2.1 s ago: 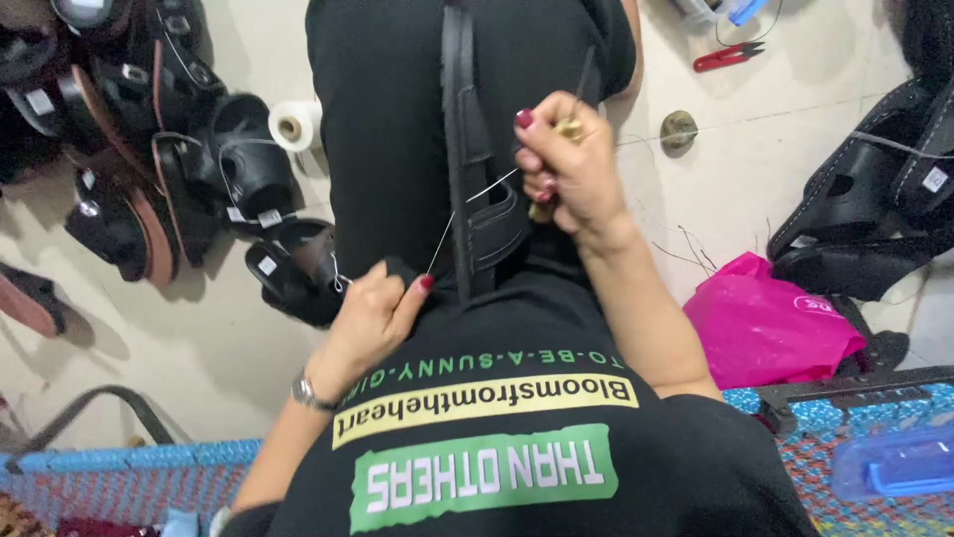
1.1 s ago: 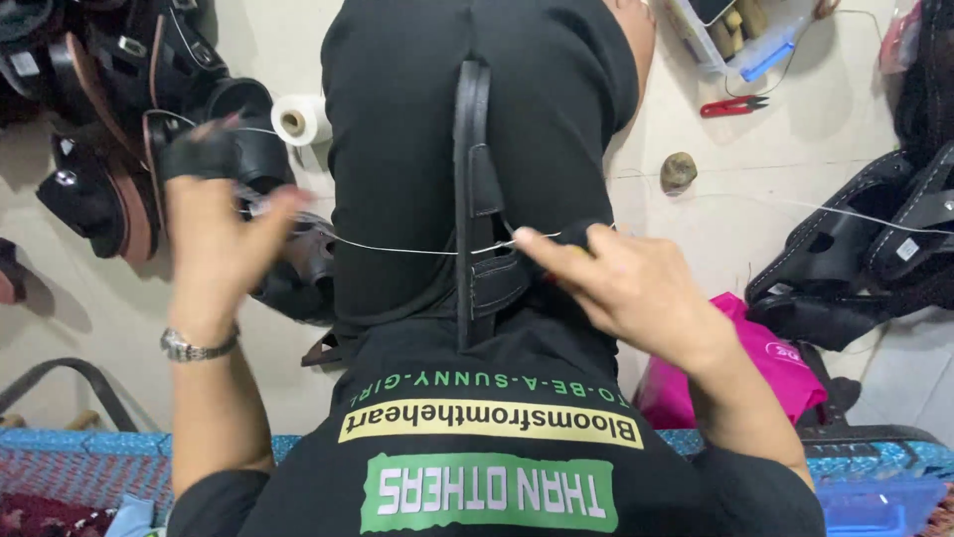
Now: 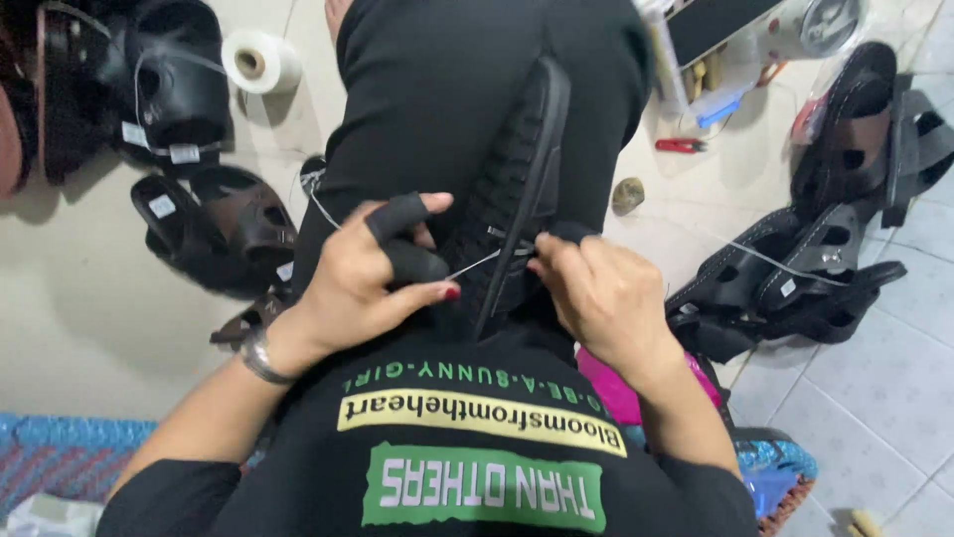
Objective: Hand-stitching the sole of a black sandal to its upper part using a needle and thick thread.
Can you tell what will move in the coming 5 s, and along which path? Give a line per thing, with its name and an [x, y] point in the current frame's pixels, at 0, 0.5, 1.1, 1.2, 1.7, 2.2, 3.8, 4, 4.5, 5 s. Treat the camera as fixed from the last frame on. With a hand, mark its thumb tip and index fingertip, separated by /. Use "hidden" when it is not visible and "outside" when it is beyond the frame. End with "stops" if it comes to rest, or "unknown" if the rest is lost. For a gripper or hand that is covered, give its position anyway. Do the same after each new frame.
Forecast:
black sandal with white stitching: [519, 197] [520, 192] [529, 191] [540, 184] [513, 196] [513, 196] [513, 196] [513, 196] [517, 196] [527, 187]
wooden-handled stitching awl: [555, 261] [561, 263] [597, 266] [666, 251] [640, 260] [899, 270] [581, 239] [583, 238] [546, 238] [608, 291]
length of thick white thread: [484, 260] [491, 242] [532, 239] [564, 236] [521, 240] [504, 245] [482, 234] stops
left hand: [446, 291]/[435, 278] [504, 281]/[476, 239] [514, 333]/[502, 203] [545, 329]/[523, 191] [431, 248]/[428, 223] [437, 272]/[443, 231] [203, 213]/[145, 156] [382, 253]/[363, 129] [490, 278]/[517, 151] [509, 261]/[499, 136]
right hand: [541, 257]/[545, 239] [555, 266]/[526, 237] [536, 268]/[543, 258] [611, 283]/[613, 277] [637, 236]/[629, 223] [848, 280]/[855, 272] [580, 250]/[546, 210] [577, 251]/[541, 212] [549, 254]/[516, 223] [617, 323]/[584, 252]

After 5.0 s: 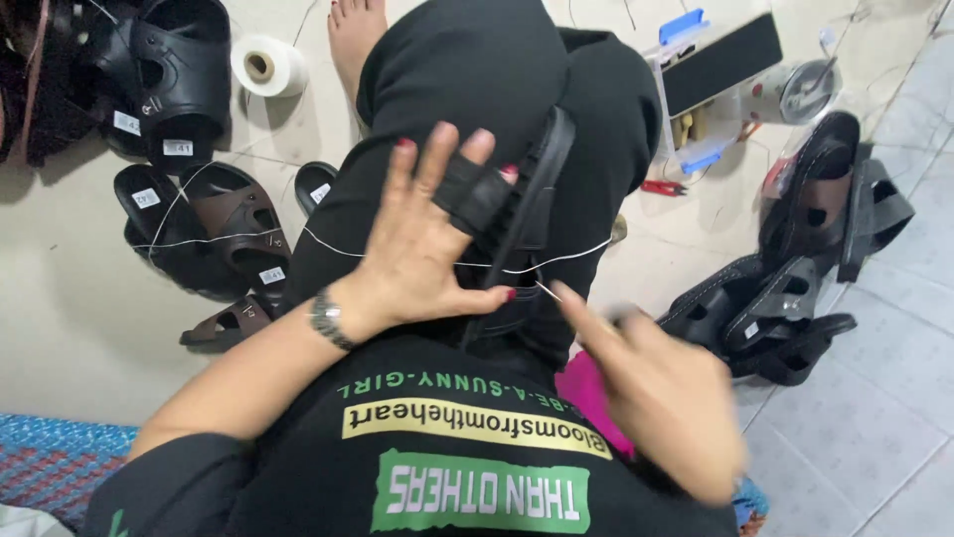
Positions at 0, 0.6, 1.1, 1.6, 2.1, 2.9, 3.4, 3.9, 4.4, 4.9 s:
wooden-handled stitching awl: [599, 331] [576, 285] [543, 276] [556, 271] [642, 346] [561, 297] [876, 378] [620, 274] [594, 289] [573, 281]
length of thick white thread: [499, 268] [499, 268] [499, 268] [489, 260] [520, 264] [511, 270] [507, 254] [517, 257] [498, 262] [498, 262]
left hand: [502, 293]/[508, 173] [472, 311]/[517, 187] [474, 320]/[516, 200] [469, 278]/[475, 244] [498, 294]/[491, 235] [479, 277]/[483, 230] [411, 244]/[429, 202] [497, 265]/[448, 249] [302, 127]/[243, 120] [489, 290]/[523, 173]
right hand: [604, 362]/[581, 292] [568, 294]/[531, 252] [541, 294]/[508, 261] [543, 266]/[536, 247] [622, 356]/[606, 304] [563, 271]/[542, 249] [849, 341]/[902, 341] [602, 277]/[590, 284] [580, 293]/[564, 253] [569, 283]/[534, 247]

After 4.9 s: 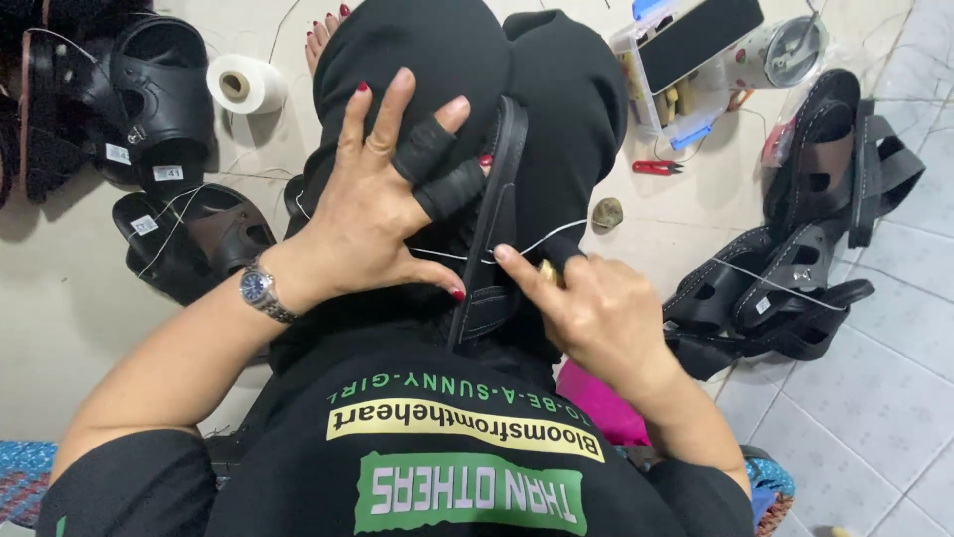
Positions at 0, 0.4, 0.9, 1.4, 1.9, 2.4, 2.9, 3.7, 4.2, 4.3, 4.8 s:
wooden-handled stitching awl: [547, 272] [543, 272] [536, 260] [549, 275] [556, 278] [540, 268] [927, 510] [580, 237] [568, 267] [568, 267] [542, 264]
length of thick white thread: [474, 258] [474, 258] [457, 259] [487, 242] [490, 239] [501, 242] [482, 242] [491, 243] [469, 254] stops
left hand: [466, 287]/[487, 167] [469, 302]/[487, 176] [416, 300]/[422, 294] [498, 283]/[457, 227] [473, 292]/[452, 189] [454, 251]/[441, 189] [275, 172]/[244, 174] [402, 311]/[352, 333] [430, 288]/[433, 132] [445, 302]/[478, 152] [474, 293]/[496, 163]
right hand: [545, 274]/[504, 240] [538, 278]/[509, 246] [519, 250]/[511, 232] [548, 275]/[511, 255] [506, 277]/[510, 274] [543, 257]/[527, 227] [938, 446]/[951, 454] [546, 222]/[550, 235] [554, 282]/[521, 243] [556, 285]/[518, 244] [544, 278]/[502, 242]

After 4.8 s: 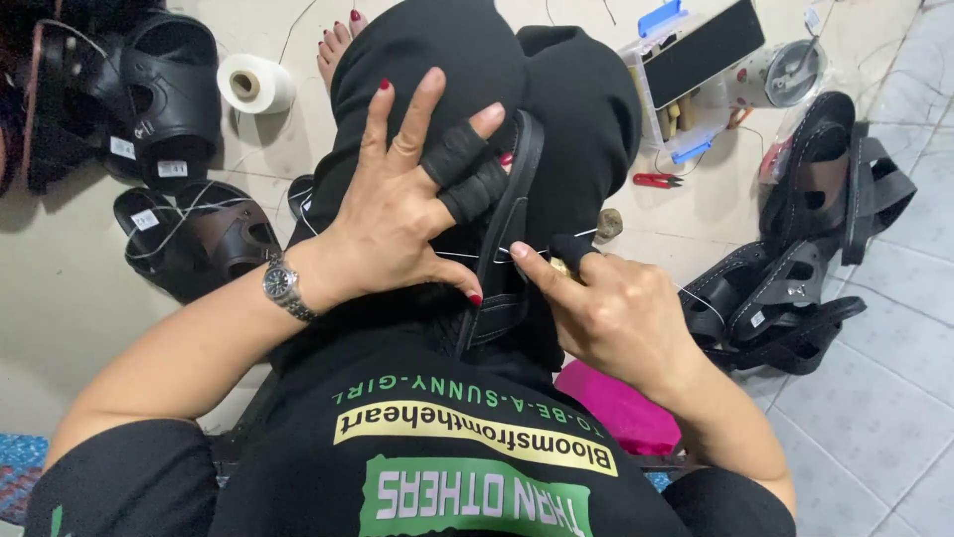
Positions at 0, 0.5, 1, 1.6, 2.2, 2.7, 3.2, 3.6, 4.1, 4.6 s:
wooden-handled stitching awl: [558, 268] [570, 267] [555, 271] [553, 264] [639, 347] [574, 286] [602, 305] [575, 298] [876, 396] [591, 294]
length of thick white thread: [480, 258] [489, 268] [486, 256] [482, 256] [516, 262] [512, 252] [527, 265] [524, 258] [508, 241] [511, 258]
left hand: [487, 296]/[515, 168] [433, 304]/[456, 291] [476, 284]/[469, 250] [406, 279]/[438, 265] [484, 290]/[474, 235] [495, 304]/[485, 200] [515, 305]/[505, 210] [488, 305]/[492, 220] [278, 161]/[249, 151] [450, 296]/[439, 271]
right hand: [558, 283]/[519, 245] [553, 264]/[559, 249] [543, 265]/[519, 248] [533, 257]/[535, 241] [628, 364]/[604, 302] [532, 271]/[536, 275] [557, 323]/[575, 324] [582, 299]/[560, 275] outside/[947, 408] [545, 308]/[554, 260]

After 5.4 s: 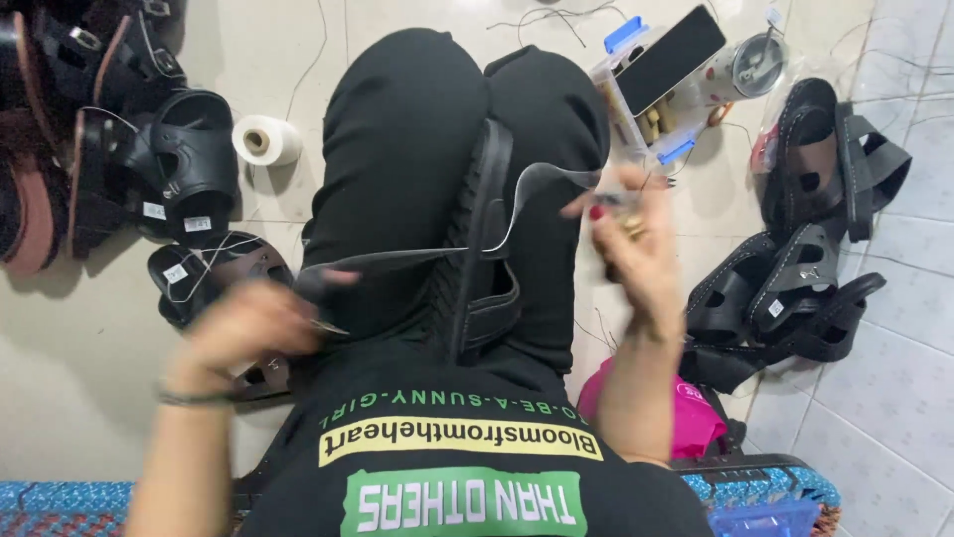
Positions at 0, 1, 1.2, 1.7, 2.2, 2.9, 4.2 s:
wooden-handled stitching awl: [629, 227] [539, 273] [508, 261] [520, 267] [604, 318] [622, 288] [579, 250]
length of thick white thread: [477, 251] [454, 266] [454, 266] [458, 251] [464, 259] [498, 266] [486, 261]
left hand: [301, 331]/[304, 335] [459, 308]/[479, 183] [465, 308]/[483, 177] [445, 267]/[449, 247] [452, 303]/[413, 205] [491, 304]/[460, 203] [473, 257]/[469, 227]
right hand: [595, 216]/[614, 183] [534, 299]/[492, 247] [501, 283]/[477, 251] [514, 264]/[504, 250] [544, 341]/[568, 255] [598, 327]/[589, 321] [554, 254]/[544, 263]

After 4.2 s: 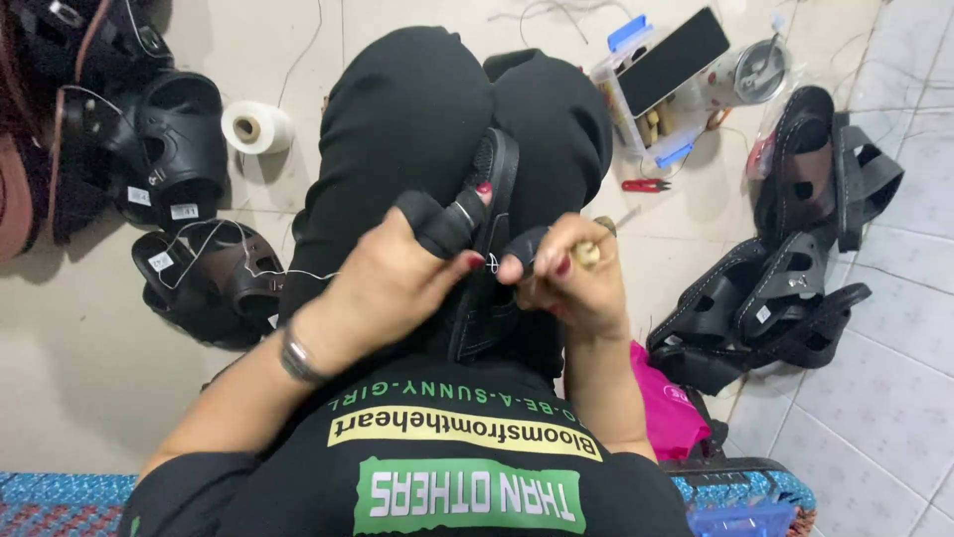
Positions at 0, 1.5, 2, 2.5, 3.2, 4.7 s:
wooden-handled stitching awl: [584, 255] [531, 253] [542, 260] [619, 303] [544, 252] [579, 294]
length of thick white thread: [492, 263] [470, 253] [476, 245] [482, 257] [458, 249] [496, 246]
left hand: [479, 258]/[475, 228] [485, 291]/[492, 170] [456, 239]/[461, 223] [419, 238]/[426, 186] [459, 292]/[484, 161] [472, 301]/[435, 196]
right hand: [560, 258]/[549, 267] [523, 267]/[500, 236] [529, 253]/[525, 246] [602, 320]/[578, 266] [548, 274]/[500, 233] [533, 288]/[538, 260]

